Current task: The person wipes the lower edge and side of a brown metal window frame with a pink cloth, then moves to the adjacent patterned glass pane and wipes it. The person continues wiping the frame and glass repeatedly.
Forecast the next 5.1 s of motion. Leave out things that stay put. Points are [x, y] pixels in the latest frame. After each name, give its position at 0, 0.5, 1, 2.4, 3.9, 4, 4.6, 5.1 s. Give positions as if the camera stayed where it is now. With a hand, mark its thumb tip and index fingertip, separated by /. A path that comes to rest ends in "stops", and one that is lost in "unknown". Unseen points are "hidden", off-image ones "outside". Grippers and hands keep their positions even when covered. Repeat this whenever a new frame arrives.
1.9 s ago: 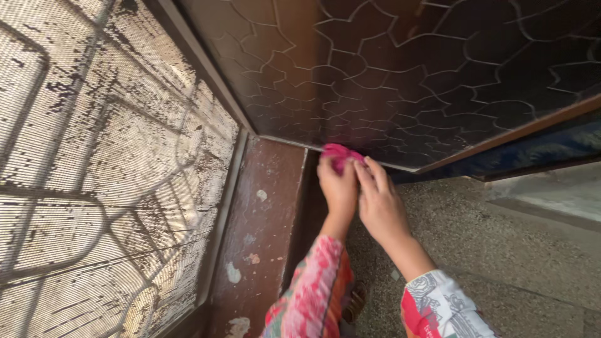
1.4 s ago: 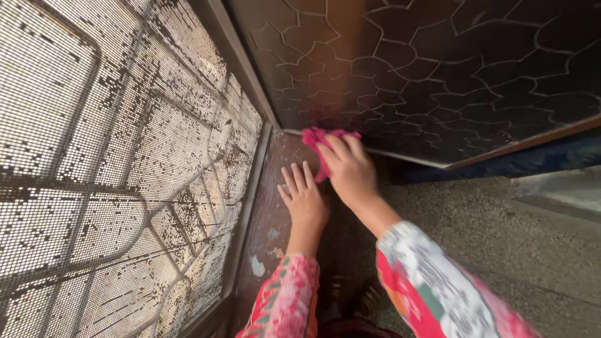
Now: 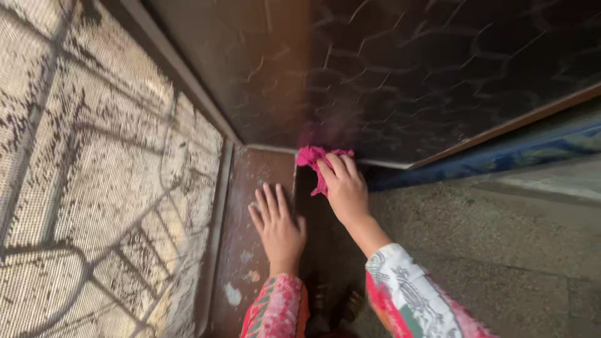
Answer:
pink cloth: [318, 163] [329, 164] [374, 170] [333, 165] [403, 160] [384, 169] [372, 155] [381, 141]
left hand: [297, 216]/[275, 185] [298, 222]/[288, 189] [289, 219]/[279, 188] [282, 220]/[271, 191] [280, 223]/[271, 194] stops
right hand: [330, 179]/[323, 163] [339, 177]/[334, 162] [383, 182]/[379, 168] [342, 177]/[341, 164] [407, 171]/[411, 160] [392, 183]/[391, 169] [381, 165]/[383, 152] [390, 156]/[402, 139]

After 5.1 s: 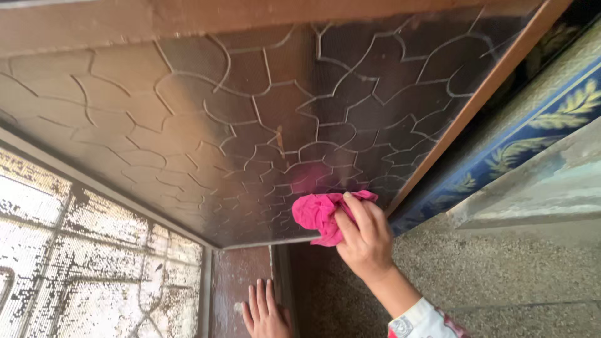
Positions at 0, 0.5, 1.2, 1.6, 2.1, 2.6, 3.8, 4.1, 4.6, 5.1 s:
pink cloth: [325, 215] [317, 240] [317, 246] [328, 221] [319, 251] [344, 226] [348, 243] [356, 210] [330, 246] [291, 220]
left hand: [282, 309]/[265, 282] [286, 304]/[268, 281] [288, 307]/[267, 280] [286, 306]/[269, 284] [285, 303]/[271, 284] [270, 298]/[260, 282] [278, 302]/[264, 279] [277, 303]/[263, 278] [278, 304]/[263, 282] [281, 307]/[263, 282]
right hand: [337, 225]/[339, 210] [334, 248]/[330, 235] [324, 250]/[319, 239] [334, 231]/[333, 219] [325, 261]/[319, 250] [349, 235]/[345, 226] [354, 250]/[347, 240] [359, 213]/[367, 204] [337, 253]/[331, 242] [288, 228]/[291, 220]

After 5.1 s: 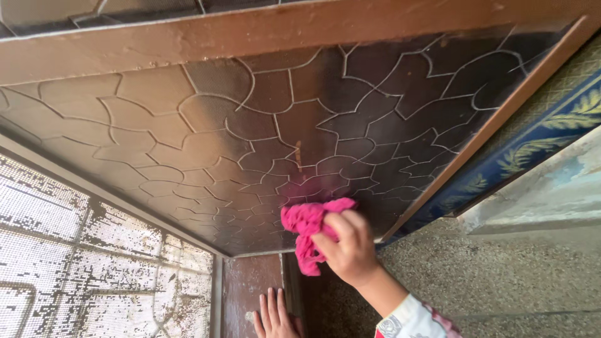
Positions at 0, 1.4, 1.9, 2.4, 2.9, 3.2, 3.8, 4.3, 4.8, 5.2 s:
pink cloth: [311, 228] [335, 255] [358, 254] [310, 260] [379, 256] [342, 298] outside outside outside [243, 331]
left hand: [295, 316]/[277, 290] [300, 315]/[282, 289] [302, 315]/[285, 288] [302, 313]/[286, 288] [303, 311]/[285, 286] [301, 305]/[287, 287] outside outside outside outside
right hand: [308, 236]/[311, 227] [337, 257]/[337, 249] [365, 260]/[360, 249] [318, 266]/[312, 255] [387, 266]/[389, 252] [350, 304]/[349, 285] outside outside outside outside/[242, 334]

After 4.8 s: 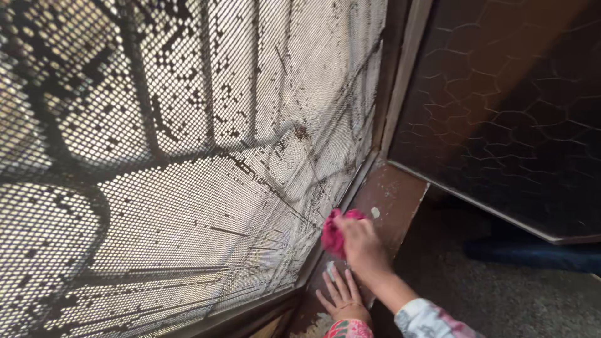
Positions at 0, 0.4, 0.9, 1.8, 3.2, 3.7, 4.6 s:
pink cloth: [338, 232] [351, 205] [340, 212] [306, 260] [306, 263] [351, 227] [340, 215]
left hand: [354, 293]/[344, 266] [354, 297]/[342, 263] [350, 294]/[339, 264] [359, 315]/[333, 294] [362, 305]/[312, 293] [370, 292]/[324, 271] [381, 295]/[319, 269]
right hand: [347, 238]/[338, 221] [352, 214]/[348, 207] [341, 224]/[337, 214] [311, 270]/[306, 267] [306, 274]/[302, 270] [355, 239]/[349, 227] [341, 222]/[338, 215]

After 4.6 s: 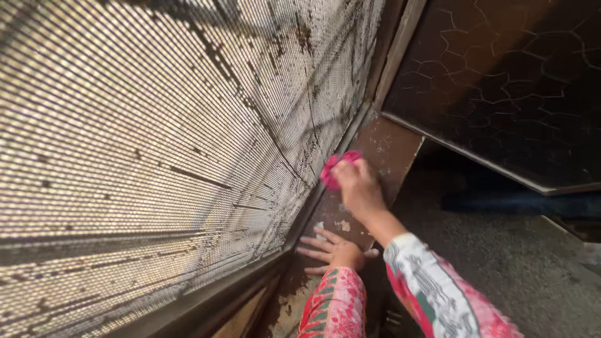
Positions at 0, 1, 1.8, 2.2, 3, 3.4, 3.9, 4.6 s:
pink cloth: [337, 170] [344, 166] [346, 157] [355, 125] [362, 124] [359, 126] [362, 131] [356, 151]
right hand: [338, 178]/[335, 171] [347, 179]/[339, 168] [347, 170]/[343, 156] [364, 125]/[367, 108] [368, 134]/[367, 124] [364, 138]/[358, 125] [354, 146]/[350, 134] [358, 164]/[353, 156]

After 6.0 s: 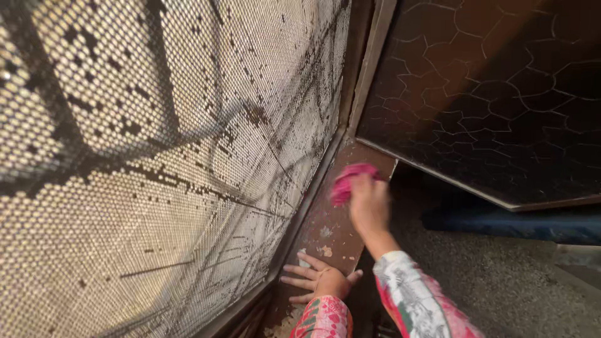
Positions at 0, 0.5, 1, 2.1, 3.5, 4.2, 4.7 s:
pink cloth: [351, 181] [352, 180] [353, 153] [357, 153] [343, 106] [341, 157] [344, 157]
right hand: [356, 186]/[361, 180] [336, 193]/[346, 176] [345, 175]/[342, 149] [348, 163]/[348, 144] [337, 121]/[346, 98] [345, 146]/[348, 133] [347, 151]/[343, 136]

